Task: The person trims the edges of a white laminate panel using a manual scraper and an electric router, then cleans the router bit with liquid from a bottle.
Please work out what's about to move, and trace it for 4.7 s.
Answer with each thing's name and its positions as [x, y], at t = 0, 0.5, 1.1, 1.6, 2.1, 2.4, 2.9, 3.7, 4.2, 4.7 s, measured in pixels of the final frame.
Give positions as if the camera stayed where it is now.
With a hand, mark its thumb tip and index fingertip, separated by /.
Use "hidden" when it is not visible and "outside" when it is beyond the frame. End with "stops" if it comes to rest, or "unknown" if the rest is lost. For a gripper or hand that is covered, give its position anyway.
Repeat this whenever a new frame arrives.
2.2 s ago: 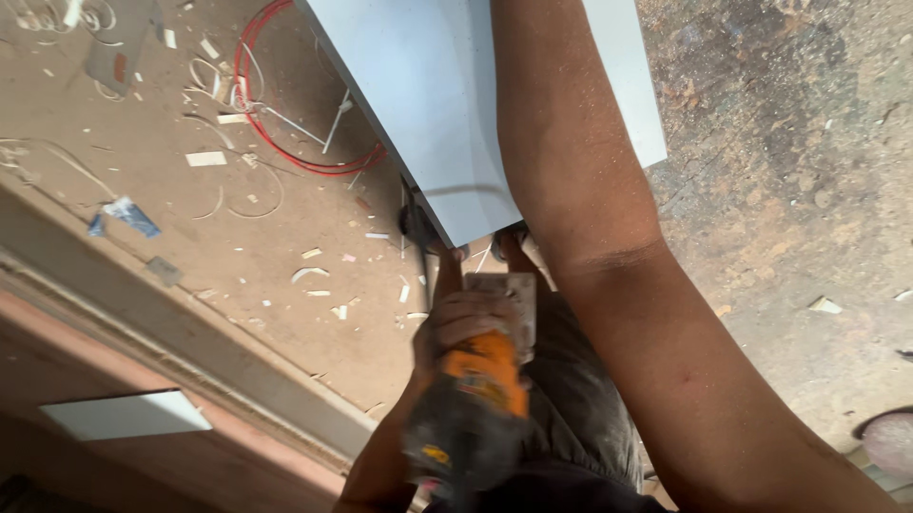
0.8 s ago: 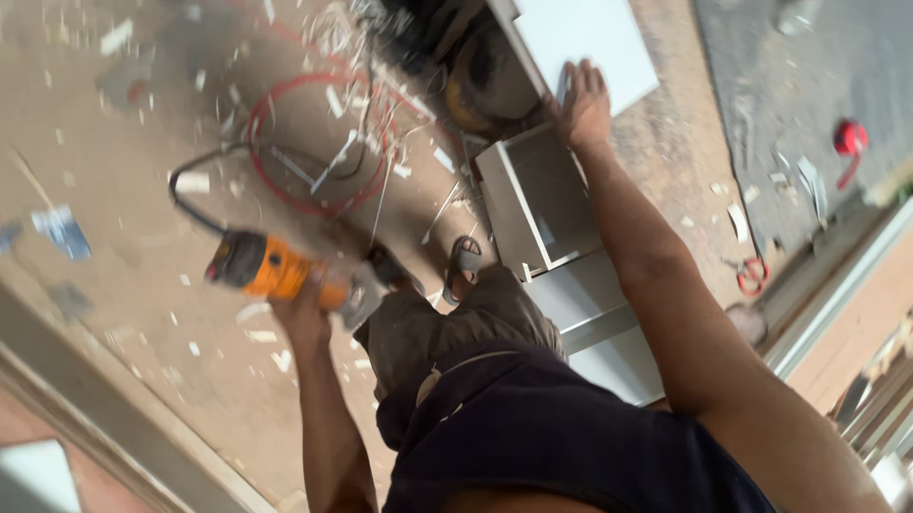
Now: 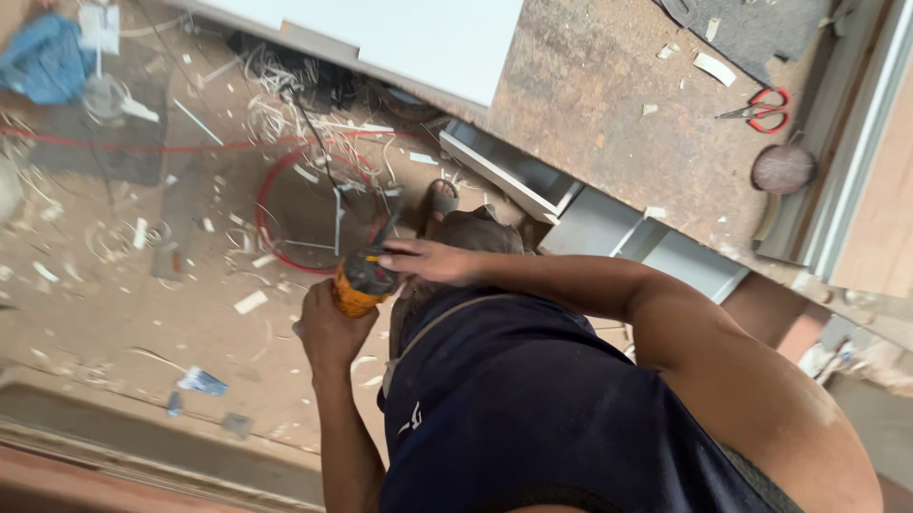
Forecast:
orange electric trim router: [362, 282] [446, 247] [595, 187] [688, 180] [736, 84] [704, 29] [737, 11] [733, 13] [723, 18] [716, 23]
left hand: [373, 305]/[340, 281] [428, 270]/[430, 216] [567, 248]/[576, 241] [710, 211]/[700, 202] [726, 117]/[726, 67] [689, 56]/[697, 1] [731, 40]/outside [726, 42]/outside [718, 47]/outside [712, 52]/outside
right hand: [382, 259]/[372, 255] [487, 258]/[476, 246] [553, 234]/[567, 215] [647, 222]/[647, 182] [719, 162]/[715, 151] [764, 152]/[787, 149] [782, 149]/[811, 141] [774, 159]/[802, 153] [772, 159]/[798, 154] [764, 158]/[790, 150]

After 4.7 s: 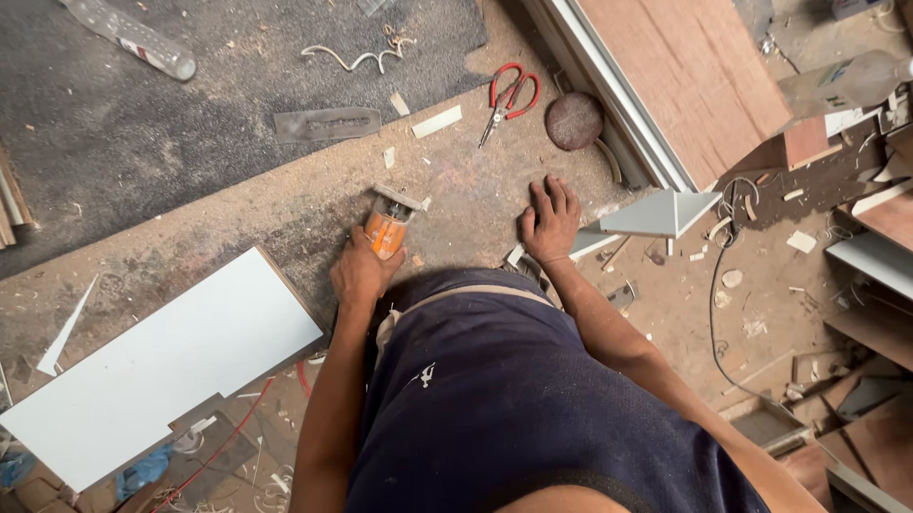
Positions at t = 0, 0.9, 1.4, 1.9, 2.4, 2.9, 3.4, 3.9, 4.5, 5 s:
orange electric trim router: [384, 235] [400, 250] [417, 256] [422, 259] [425, 259] stops
short white edge-banding strip: [437, 121] [437, 121] [446, 146] [455, 206] [456, 213] stops
left hand: [405, 251]/[357, 228] [418, 270]/[372, 242] [436, 274]/[394, 249] [442, 277]/[402, 253] [447, 276]/[405, 254] [449, 279]/[406, 255] stops
right hand: [529, 210]/[535, 184] [514, 203]/[513, 191] [458, 149]/[457, 131] [466, 201]/[471, 220] [465, 209]/[476, 226] stops

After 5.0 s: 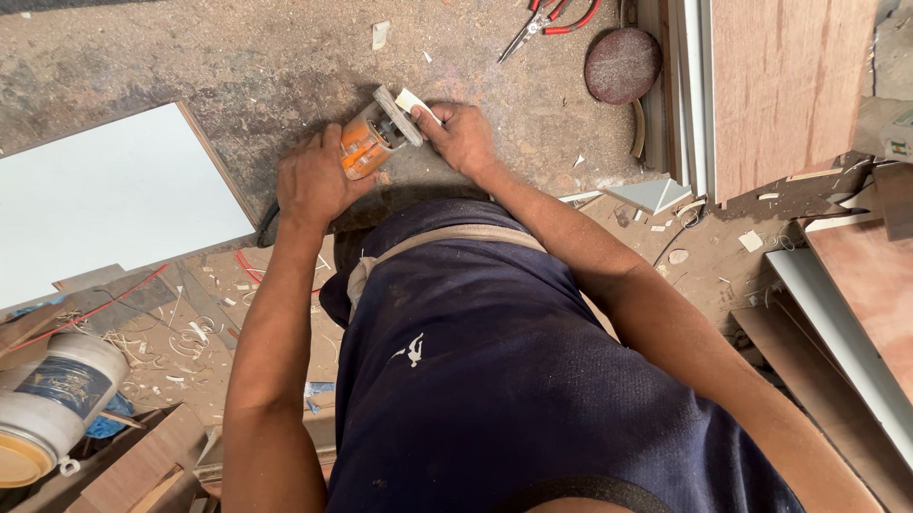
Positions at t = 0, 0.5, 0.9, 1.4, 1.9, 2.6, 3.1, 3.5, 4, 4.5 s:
orange electric trim router: [359, 148] [361, 146] [361, 144] [365, 141] [365, 140] [369, 134] [358, 153] [322, 139] [290, 192] [288, 179]
short white edge-banding strip: [417, 107] [418, 106] [446, 70] outside stops
clear plastic bottle with white cap: [886, 128] [886, 128] [886, 128] [886, 128] [886, 128] [886, 128] [886, 128] outside [696, 5] [609, 21]
left hand: [376, 182]/[335, 137] [377, 181]/[336, 134] [375, 176]/[334, 130] [376, 171]/[341, 125] [377, 172]/[339, 128] [393, 168]/[347, 117] [378, 182]/[338, 129] [349, 178]/[299, 118] [320, 227]/[259, 164] [314, 215]/[247, 154]
right hand: [415, 109]/[427, 135] [415, 106]/[427, 131] [449, 78]/[429, 89] [410, 95]/[407, 83] [435, 88]/[410, 69] [460, 91]/[441, 36] outside outside [574, 112]/outside [454, 121]/[392, 21]

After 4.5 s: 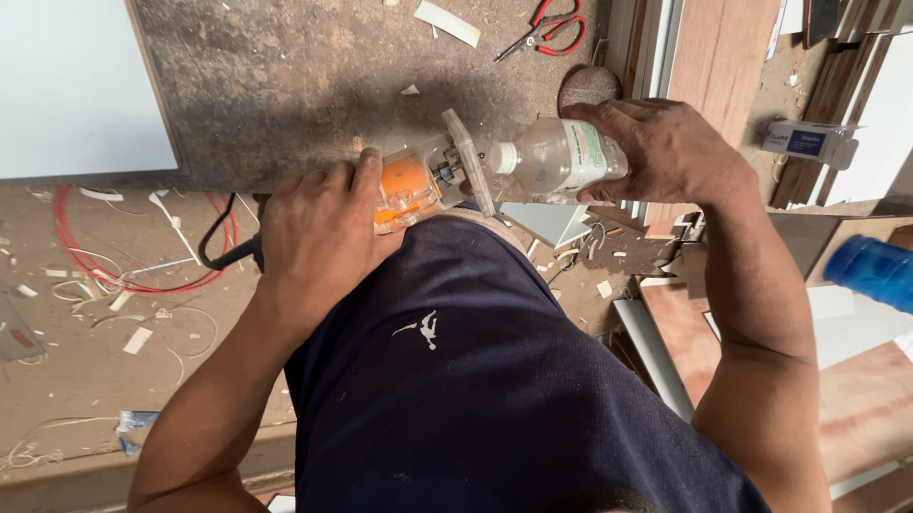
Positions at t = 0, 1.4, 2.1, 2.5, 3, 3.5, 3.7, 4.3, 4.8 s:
orange electric trim router: [397, 192] [404, 194] [407, 196] [409, 197] [411, 199] stops
clear plastic bottle with white cap: [568, 155] [598, 152] [602, 154] [603, 146] [609, 145] [616, 141] [617, 141] [622, 139] [630, 130]
left hand: [402, 237]/[367, 150] [412, 245]/[377, 158] [415, 242]/[379, 160] [414, 242]/[378, 161] [419, 244]/[379, 163] [423, 247]/[381, 165] [422, 248]/[381, 166] [423, 249]/[381, 169] [422, 253]/[380, 174]
right hand: [581, 205]/[567, 111] [611, 210]/[593, 104] [612, 210]/[594, 105] [613, 202]/[594, 98] [617, 205]/[596, 102] [622, 201]/[603, 101] [624, 200]/[603, 100] [624, 199]/[605, 95] [630, 197]/[608, 91]

